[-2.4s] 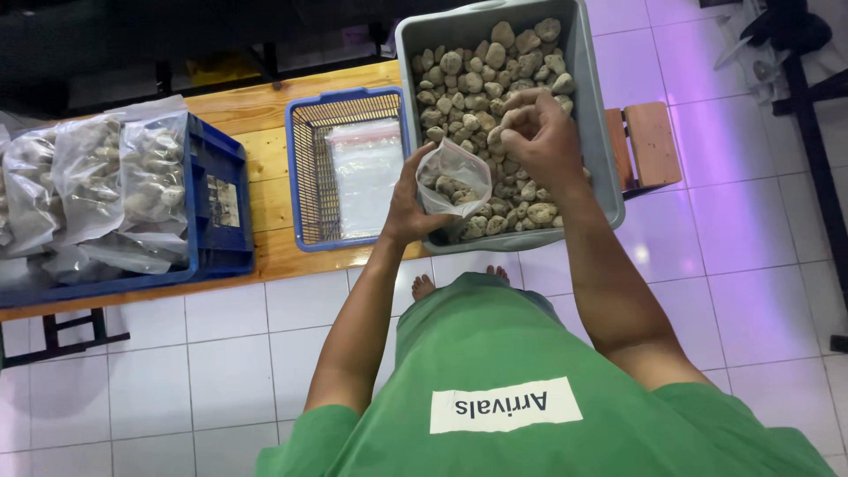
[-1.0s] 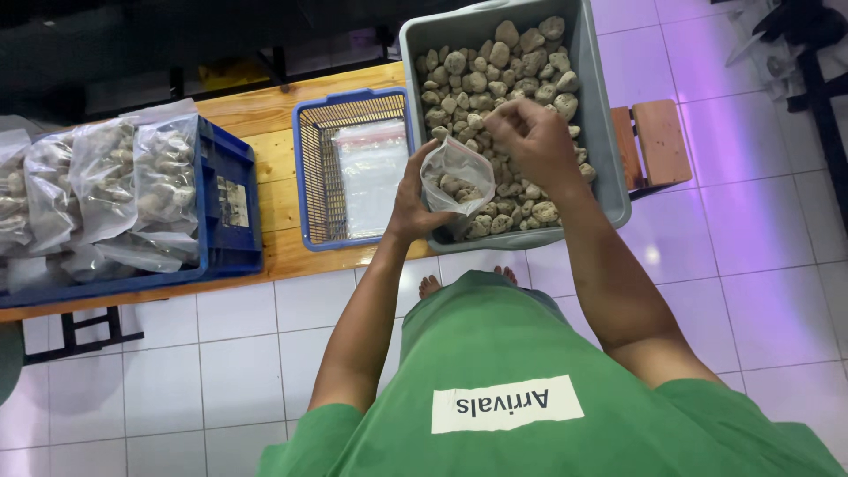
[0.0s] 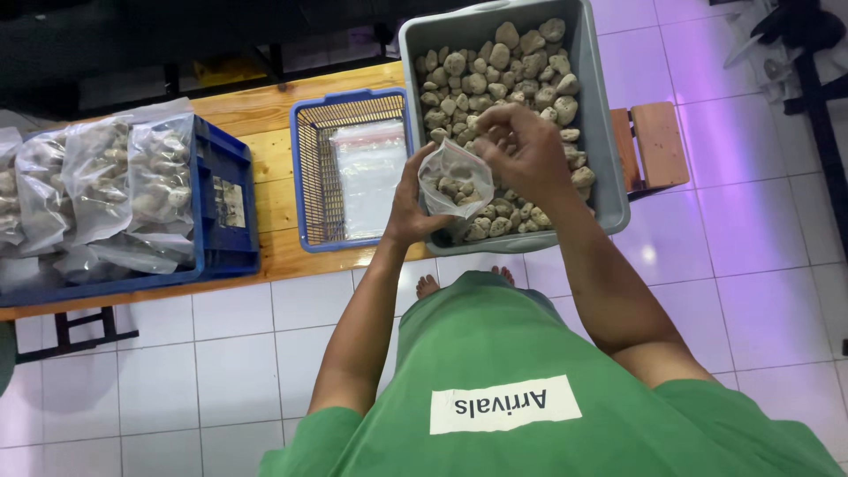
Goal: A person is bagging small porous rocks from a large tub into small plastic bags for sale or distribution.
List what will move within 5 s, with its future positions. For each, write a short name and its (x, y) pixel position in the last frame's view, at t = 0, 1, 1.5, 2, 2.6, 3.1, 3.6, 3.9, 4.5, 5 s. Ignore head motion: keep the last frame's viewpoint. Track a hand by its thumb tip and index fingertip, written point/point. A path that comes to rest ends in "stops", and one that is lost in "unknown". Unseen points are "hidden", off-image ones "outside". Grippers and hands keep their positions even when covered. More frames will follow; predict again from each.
clear zip bag of rocks: (454, 182) (457, 179) (455, 175) (495, 155) (526, 155) (514, 131) (501, 141) (509, 145) (516, 146) (516, 154)
left hand: (464, 219)/(432, 144) (458, 220)/(429, 142) (458, 176)/(461, 129) (464, 131)/(455, 126) (504, 141)/(484, 148) (531, 173)/(491, 116) (523, 135)/(508, 125) (496, 118)/(494, 125) (480, 121)/(475, 123) (477, 131)/(476, 134)
right hand: (477, 143)/(480, 123) (492, 154)/(489, 135) (450, 216)/(456, 218) (531, 163)/(540, 165) (558, 137)/(561, 135) (549, 116)/(539, 80) (497, 138)/(505, 138) (522, 119)/(518, 122) (555, 110)/(557, 118) (546, 119)/(545, 120)

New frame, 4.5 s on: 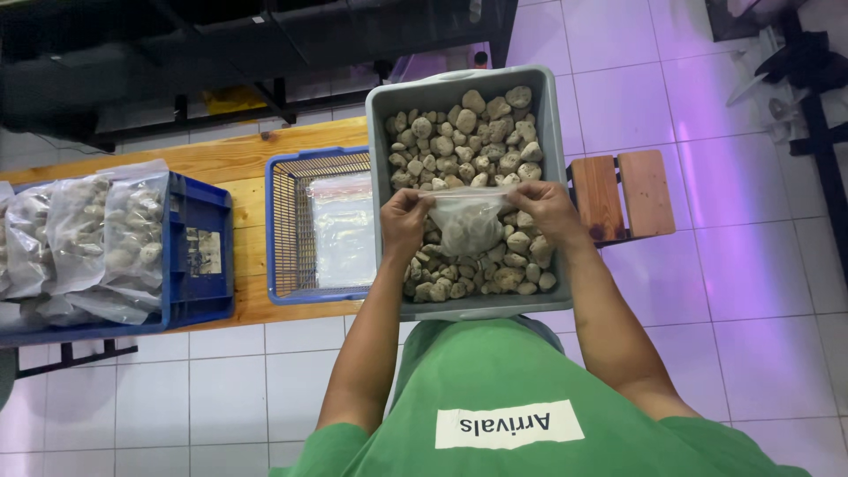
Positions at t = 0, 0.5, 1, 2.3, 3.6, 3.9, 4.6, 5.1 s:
left hand: (434, 194)/(430, 196) (430, 205)/(430, 207) (426, 210)/(424, 213) (458, 218)/(454, 218) (442, 216)/(443, 225) (436, 214)/(435, 225) (451, 212)/(452, 218) (463, 257)/(450, 192)
right hand: (505, 189)/(507, 197) (495, 198)/(495, 198) (492, 202)/(498, 202) (486, 210)/(501, 186) (510, 201)/(520, 180) (507, 206)/(521, 179) (489, 216)/(503, 176) (464, 222)/(478, 191)

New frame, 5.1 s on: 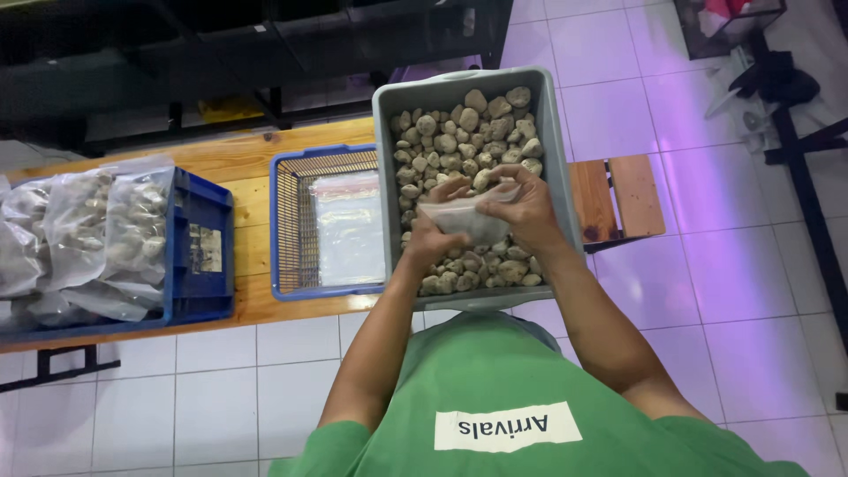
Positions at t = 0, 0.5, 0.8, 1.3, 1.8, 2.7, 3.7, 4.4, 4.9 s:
clear zip bag of rocks: (469, 217) (400, 224) (373, 265) (327, 261) (231, 275) (92, 319) outside outside outside
left hand: (476, 240)/(462, 178) (399, 260)/(403, 227) (353, 268)/(367, 267) (315, 287)/(331, 278) (206, 305)/(223, 294) (74, 347)/(92, 337) outside outside outside
right hand: (477, 206)/(490, 176) (445, 150)/(418, 154) (384, 211)/(375, 223) (330, 207)/(315, 215) (248, 222)/(237, 222) (89, 264)/(86, 269) outside outside outside

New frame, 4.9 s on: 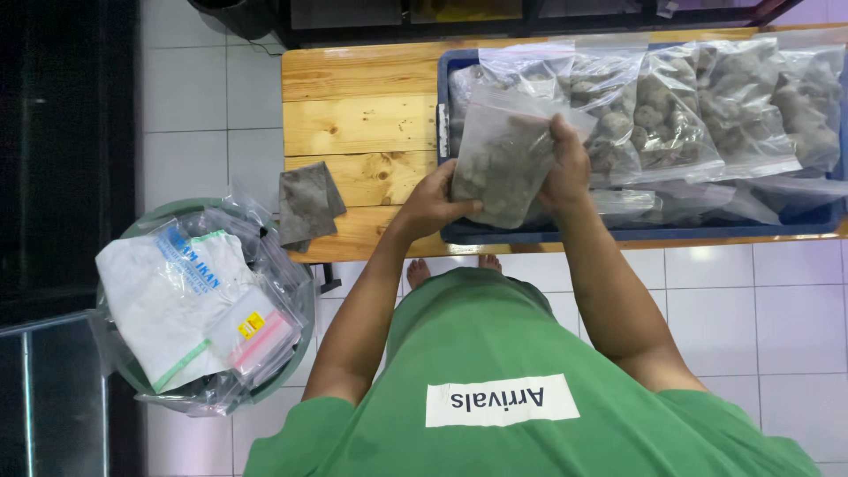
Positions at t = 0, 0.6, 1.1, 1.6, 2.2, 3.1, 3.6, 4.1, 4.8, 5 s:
clear zip bag of rocks: (509, 156) (509, 186) (508, 184) (488, 190) (506, 193) (489, 187) (489, 185) (472, 193) stops
left hand: (485, 214)/(482, 169) (477, 189)/(484, 148) (470, 212)/(476, 174) (481, 236)/(473, 189) (491, 199)/(492, 191) (461, 170)/(461, 182) (485, 169)/(449, 147) (655, 218)/(636, 161) (753, 191)/(722, 140) outside/(829, 161)
right hand: (566, 123)/(537, 125) (561, 190)/(527, 176) (557, 170)/(521, 177) (525, 179)/(523, 166) (515, 218)/(523, 209) (531, 166)/(532, 185) (567, 151)/(556, 145) (675, 166)/(625, 129) (786, 219)/(736, 176) outside/(811, 160)

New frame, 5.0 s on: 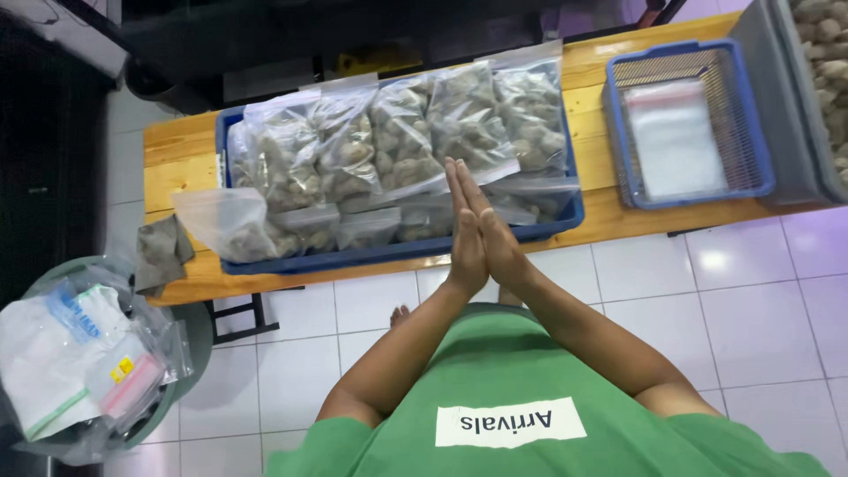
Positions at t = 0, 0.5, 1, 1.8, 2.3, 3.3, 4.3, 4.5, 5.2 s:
clear zip bag: hidden hidden hidden (720, 99) (721, 103) (811, 70) outside outside outside
left hand: (462, 205)/(446, 165) (579, 185)/(562, 148) (657, 146)/(639, 108) (668, 168)/(671, 150) (669, 142)/(666, 140) (641, 136)/(624, 132) outside/(844, 101) outside outside
right hand: (495, 192)/(470, 163) (608, 167)/(575, 142) (696, 160)/(656, 138) (781, 106)/(736, 103) (807, 98)/(757, 98) (799, 90)/(796, 95) outside outside outside

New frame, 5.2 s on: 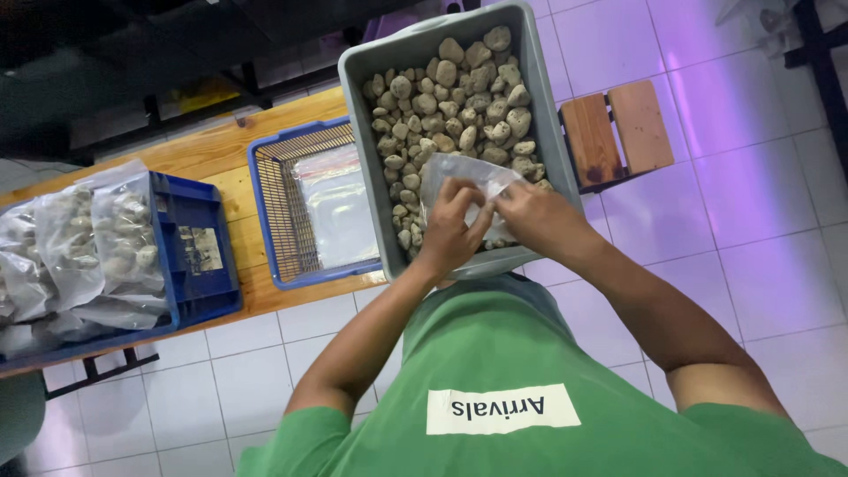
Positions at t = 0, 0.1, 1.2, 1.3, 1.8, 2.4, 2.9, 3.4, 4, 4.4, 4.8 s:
clear zip bag: (466, 192) (471, 194) (445, 224) (442, 228) (430, 237) (404, 258) (418, 268) (391, 286) (374, 299) (382, 294) (376, 297)
small porous rock: hidden hidden hidden (524, 170) (462, 177) hidden hidden hidden hidden hidden hidden
small porous rock: hidden hidden hidden hidden hidden hidden hidden hidden hidden (433, 259) (441, 208)
left hand: (497, 209)/(484, 200) (504, 231)/(484, 186) (480, 237)/(407, 175) (482, 245)/(402, 176) (478, 243)/(402, 173) (462, 264)/(392, 181) (445, 268)/(359, 197) (441, 270)/(357, 200) (435, 268)/(355, 211) stops
right hand: (512, 212)/(502, 208) (516, 213)/(504, 207) (513, 195)/(514, 184) (509, 198)/(514, 186) (466, 191)/(462, 163) (423, 237)/(408, 221) (524, 238)/(505, 230) (491, 202)/(473, 179) (444, 234)/(439, 225) (438, 270)/(441, 257) (443, 201)/(449, 198)

